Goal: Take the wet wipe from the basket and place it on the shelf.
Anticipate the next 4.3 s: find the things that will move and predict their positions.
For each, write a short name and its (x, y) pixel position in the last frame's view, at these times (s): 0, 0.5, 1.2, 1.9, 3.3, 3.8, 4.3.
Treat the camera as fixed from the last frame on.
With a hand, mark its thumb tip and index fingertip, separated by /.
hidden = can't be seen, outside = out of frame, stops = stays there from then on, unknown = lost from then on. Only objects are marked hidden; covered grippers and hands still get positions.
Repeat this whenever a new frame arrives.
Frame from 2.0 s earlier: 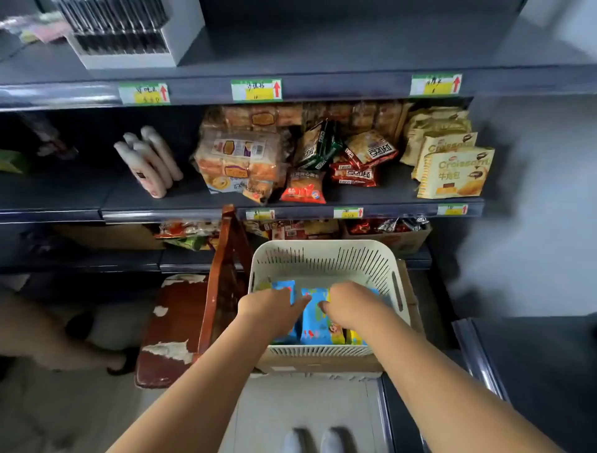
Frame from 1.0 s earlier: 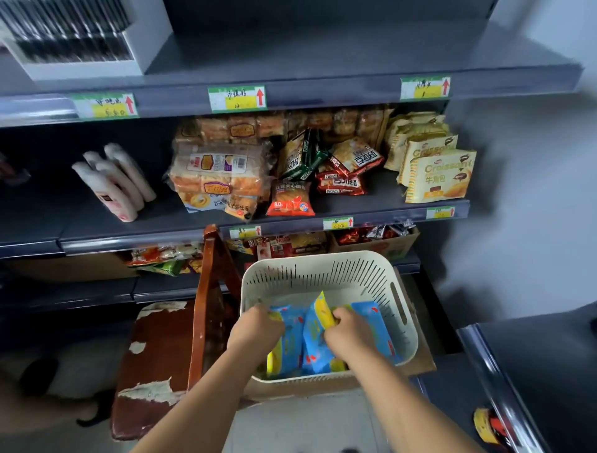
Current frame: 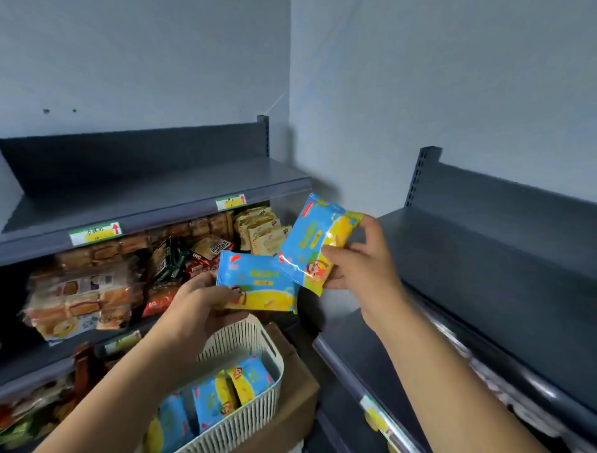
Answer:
blue and yellow wet wipe pack: (258, 282) (539, 341) outside outside hidden hidden hidden
blue and yellow wet wipe pack: (319, 243) outside outside outside outside stops
left hand: (238, 299)/(239, 286) (513, 345)/(504, 326) outside outside outside (392, 206)/(366, 204) (199, 323)/(182, 321)
right hand: (324, 252)/(338, 227) outside outside outside outside (400, 191)/(400, 186) (203, 301)/(215, 290)

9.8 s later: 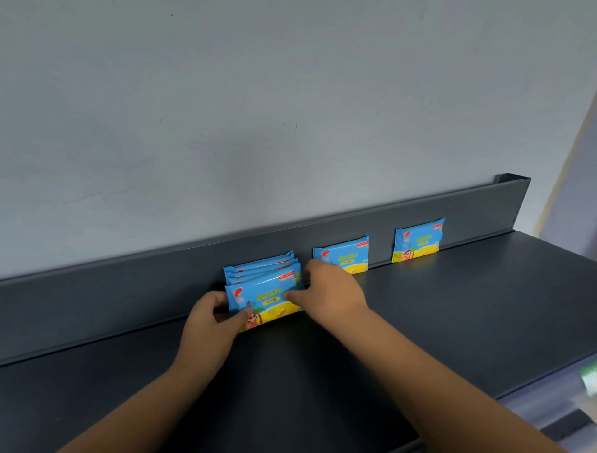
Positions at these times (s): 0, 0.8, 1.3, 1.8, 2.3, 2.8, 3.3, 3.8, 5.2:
left hand: (251, 313)/(239, 301) (144, 327)/(106, 331) unknown
right hand: (285, 292)/(307, 285) (179, 329)/(194, 294) unknown

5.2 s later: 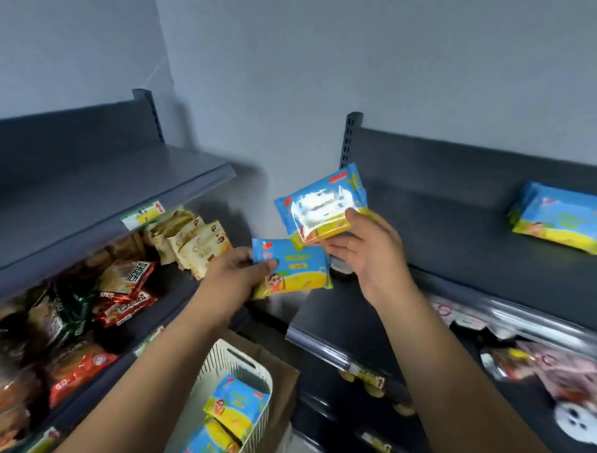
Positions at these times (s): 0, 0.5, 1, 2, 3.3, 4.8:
blue and yellow wet wipe pack: (292, 267) (520, 219) outside (591, 205) outside hidden
blue and yellow wet wipe pack: (323, 205) (570, 183) outside outside (596, 234) (596, 234)
left hand: (274, 265)/(275, 262) (478, 214)/(477, 212) (591, 224)/(592, 215) (551, 226)/(547, 221) (527, 218)/(474, 196) (178, 444)/(168, 441)
right hand: (345, 214)/(339, 214) (584, 207)/outside outside outside (535, 212)/(526, 199) (209, 414)/(209, 397)

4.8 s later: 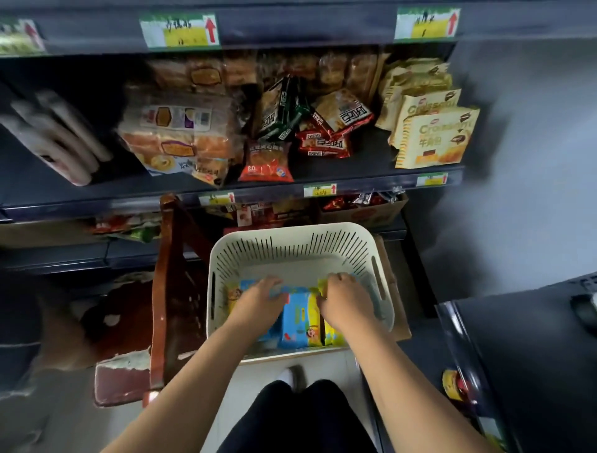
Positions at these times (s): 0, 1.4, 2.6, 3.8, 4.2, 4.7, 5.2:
blue and yellow wet wipe pack: (252, 306) (298, 232) hidden hidden hidden hidden hidden
blue and yellow wet wipe pack: (332, 316) (385, 220) hidden hidden hidden hidden hidden
left hand: (285, 292)/(281, 279) (285, 242)/(277, 229) unknown
right hand: (319, 295)/(328, 281) (397, 218)/(409, 216) unknown

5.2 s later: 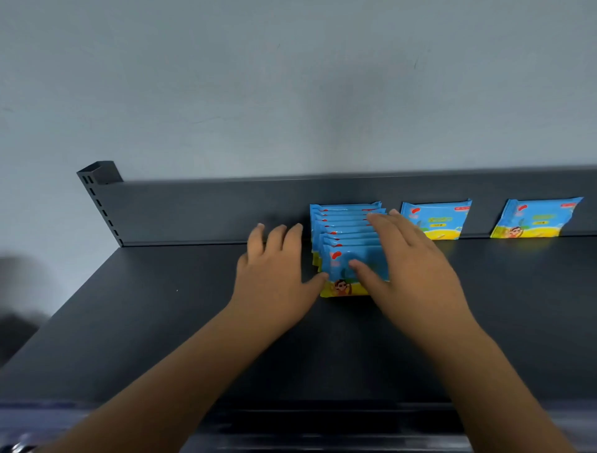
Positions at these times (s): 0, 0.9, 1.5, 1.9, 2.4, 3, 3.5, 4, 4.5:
blue and yellow wet wipe pack: outside outside outside outside outside outside outside (169, 384) (396, 291)
left hand: (327, 271)/(298, 219) outside outside outside outside outside outside outside (330, 429)/(314, 391)
right hand: (354, 265)/(372, 222) outside outside outside outside outside outside (195, 373)/(157, 349) (402, 286)/(399, 263)

